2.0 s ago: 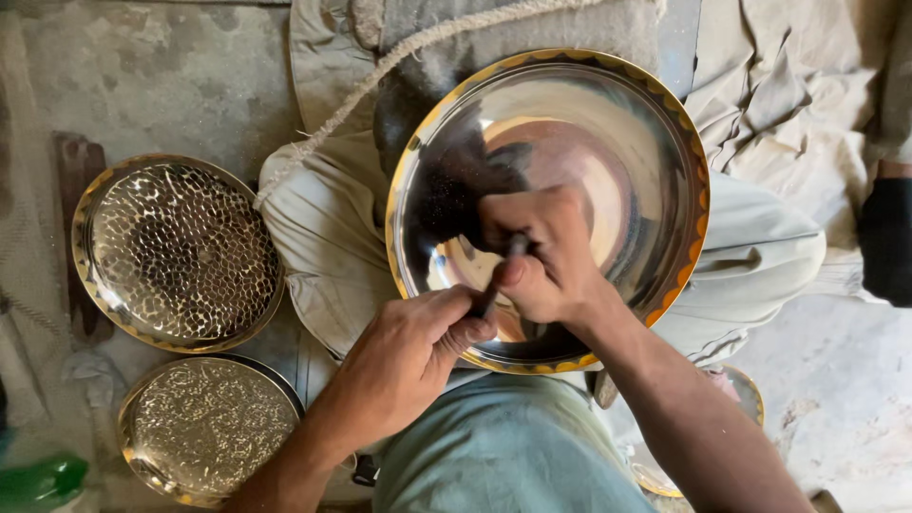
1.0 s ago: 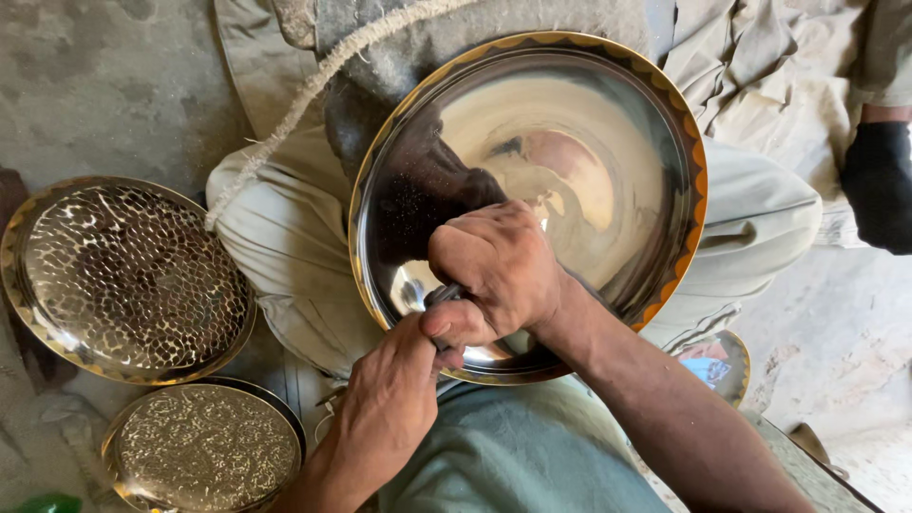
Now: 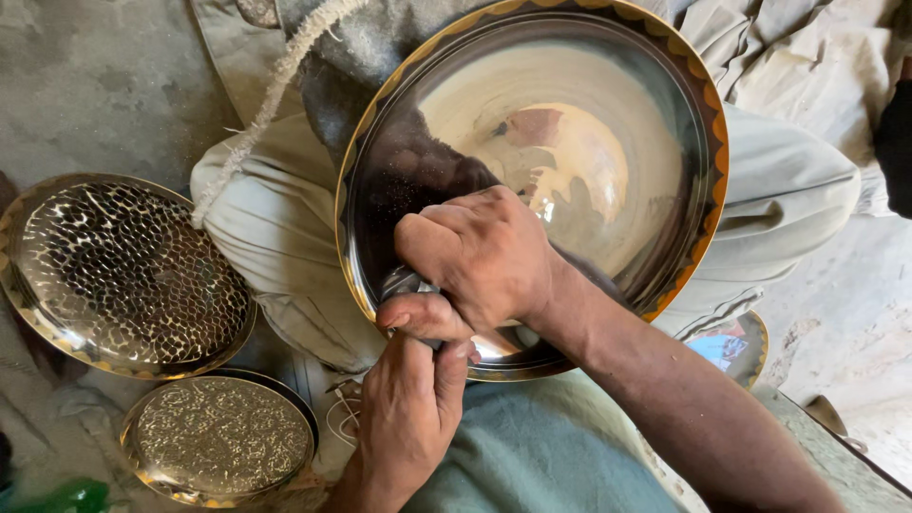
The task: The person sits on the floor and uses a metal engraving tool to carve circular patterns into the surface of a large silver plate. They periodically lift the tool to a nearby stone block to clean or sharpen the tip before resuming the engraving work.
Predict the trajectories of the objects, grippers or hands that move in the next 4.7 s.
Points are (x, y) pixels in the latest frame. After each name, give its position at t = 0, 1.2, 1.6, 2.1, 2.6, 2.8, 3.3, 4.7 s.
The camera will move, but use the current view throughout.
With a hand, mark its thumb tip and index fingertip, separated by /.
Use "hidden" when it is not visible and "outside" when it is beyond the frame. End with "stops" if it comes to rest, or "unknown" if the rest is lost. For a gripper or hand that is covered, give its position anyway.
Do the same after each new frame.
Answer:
metal compass engraving tool: (405, 285) (477, 242) (547, 282) (466, 175) (436, 271) (460, 167) (443, 242) (423, 208)
left hand: (461, 347)/(452, 329) (420, 268)/(416, 230) (505, 295)/(523, 259) (357, 308)/(316, 262) (323, 215)/(314, 162) (326, 291)/(312, 238) (294, 155)/(288, 105) (378, 334)/(372, 292)
right hand: (383, 323)/(444, 263) (467, 254)/(502, 235) (592, 312)/(611, 250) (475, 230)/(539, 254) (454, 313)/(501, 299) (469, 214)/(529, 233) (449, 288)/(504, 278) (436, 267)/(492, 281)

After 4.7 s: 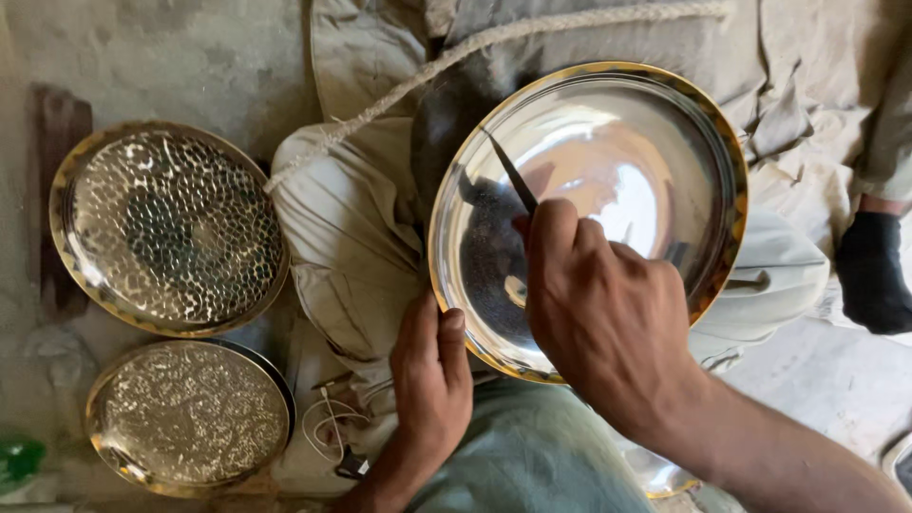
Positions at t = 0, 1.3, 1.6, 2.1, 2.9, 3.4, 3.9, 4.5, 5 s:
large silver plate with gold rim: (587, 222) (608, 230) stops
metal compass engraving tool: (522, 191) (546, 274) (509, 247) (502, 235) stops
left hand: (436, 300)/(433, 267) (488, 286)/(526, 257) (473, 312)/(466, 281) (444, 304)/(460, 274) (450, 310)/(462, 281) (448, 307)/(458, 285) (446, 307)/(460, 285) (445, 306)/(458, 287) (442, 309)/(456, 295)
right hand: (519, 240)/(562, 258) (572, 274)/(579, 263) (474, 261)/(542, 258) (482, 252)/(527, 255) (481, 253)/(537, 258) (482, 253)/(542, 259) stops

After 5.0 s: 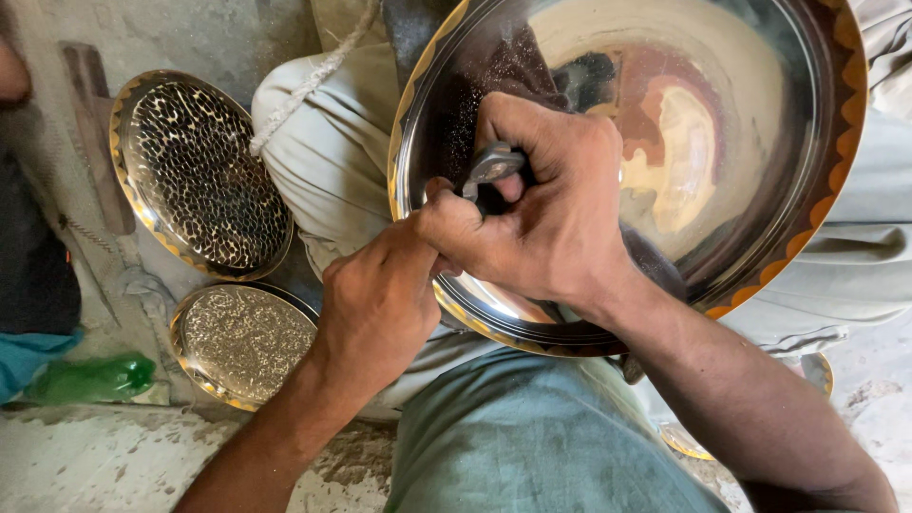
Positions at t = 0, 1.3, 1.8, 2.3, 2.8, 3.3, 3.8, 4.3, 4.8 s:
large silver plate with gold rim: (626, 151) (626, 151) (626, 151) (626, 151) (626, 151) (593, 172) (598, 173) (601, 172) (594, 167)
metal compass engraving tool: (493, 168) (507, 152) (460, 204) (460, 194) (576, 197) (523, 74) (543, 111) (479, 178) (498, 86)
left hand: (429, 258)/(441, 242) (433, 230)/(427, 200) (466, 289)/(457, 253) (442, 252)/(432, 199) (523, 194)/(581, 149) (392, 193)/(363, 132) (380, 87)/(373, 25) (410, 133)/(411, 80) (397, 227)/(396, 176)
right hand: (449, 191)/(529, 197) (413, 170)/(520, 177) (413, 216)/(493, 210) (438, 183)/(506, 187) (647, 240)/(645, 201) (532, 128)/(598, 157) (569, 195)/(612, 185) (502, 226)/(536, 228) (489, 170)/(543, 121)

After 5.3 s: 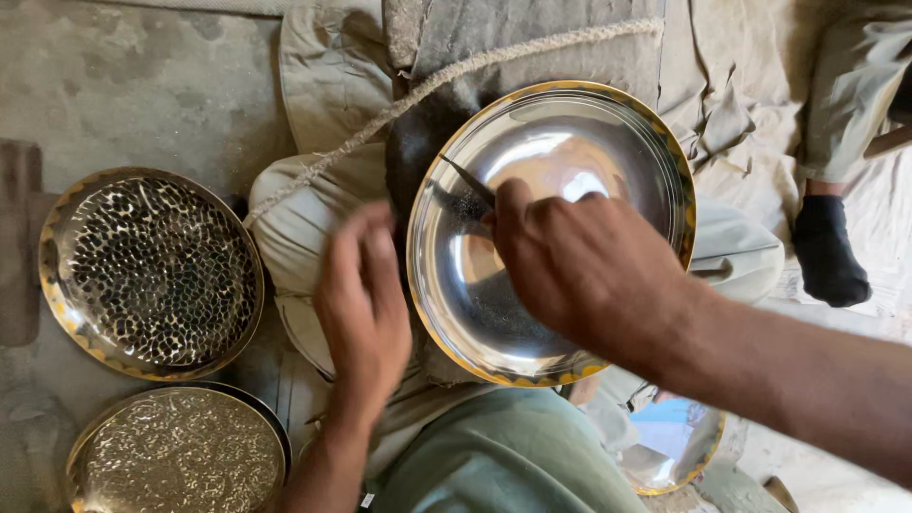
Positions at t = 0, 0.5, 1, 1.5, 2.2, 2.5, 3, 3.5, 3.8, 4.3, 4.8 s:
large silver plate with gold rim: (550, 234) (553, 233) (548, 230) (552, 226) (560, 226) (586, 232) (625, 242) (625, 255) (592, 247) (592, 246) (597, 201)
metal compass engraving tool: (479, 188) (482, 204) (465, 275) (465, 290) (555, 292) (571, 297) (559, 289) (726, 166) outside outside outside
grey frayed cloth: (524, 43) (524, 43) (524, 43) (524, 43) (524, 43) (524, 43) (524, 43) (524, 43) (524, 43) (524, 43) (551, 6)
left hand: (382, 236)/(388, 211) (400, 162)/(409, 141) (446, 143)/(454, 114) (421, 211)/(422, 165) (419, 195)/(422, 159) (440, 148)/(452, 129) (458, 282)/(481, 251) (465, 251)/(436, 185) (431, 283)/(403, 232) (414, 257)/(392, 207) (515, 4)/outside
right hand: (498, 235)/(527, 217) (514, 264)/(520, 240) (492, 322)/(498, 278) (508, 331)/(499, 285) (521, 337)/(499, 294) (563, 337)/(583, 288) (605, 285)/(611, 251) (716, 193)/(733, 176) outside outside outside

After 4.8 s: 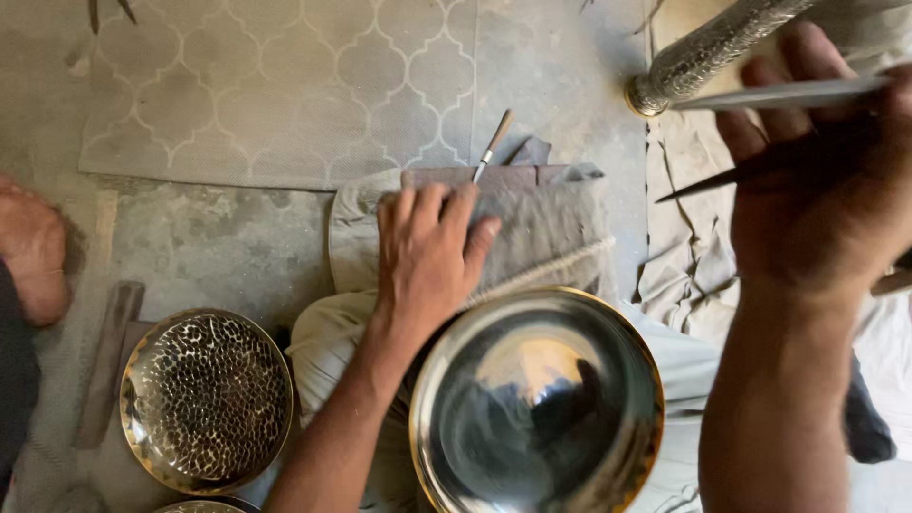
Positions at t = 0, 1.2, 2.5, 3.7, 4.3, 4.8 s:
metal compass engraving tool: (798, 131) (419, 135) (412, 227) (446, 226) (447, 228) (465, 192)
grey frayed cloth: (520, 235) (523, 314) stops
left hand: (496, 228)/(474, 193) (449, 177)/(357, 139) (395, 249)/(393, 225) (407, 283)/(431, 275) (409, 284)/(427, 275) (430, 264)/(434, 260)
right hand: (798, 99)/(799, 104) (393, 132)/(398, 144) (424, 127)/(475, 213) (374, 201)/(415, 260) (380, 221)/(398, 237) (408, 183)/(425, 192)

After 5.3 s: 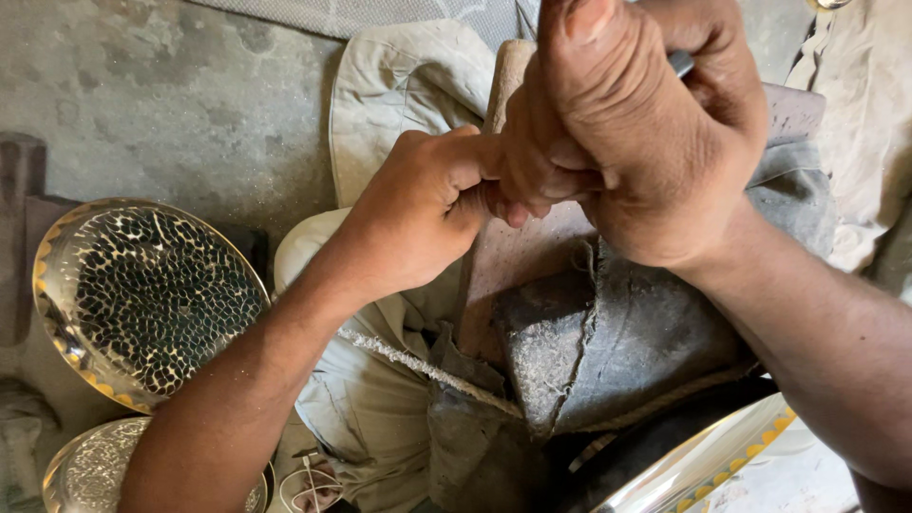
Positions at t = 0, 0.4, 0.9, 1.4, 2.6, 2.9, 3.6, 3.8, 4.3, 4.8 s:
metal compass engraving tool: (663, 71) (579, 156) hidden hidden (587, 167) (847, 509) outside outside outside outside
left hand: (499, 191)/(527, 195) (473, 211)/(484, 202) (490, 183)/(531, 183) (488, 189)/(521, 181) (500, 154)/(546, 146) (734, 418)/(741, 401) (631, 483)/(637, 421) (634, 485)/(643, 421) stops
right hand: (591, 69)/(573, 122) (460, 201)/(510, 209) (574, 102)/(615, 141) (567, 85)/(562, 117) (622, 123)/(609, 148) (785, 483)/(831, 416) outside outside outside outside

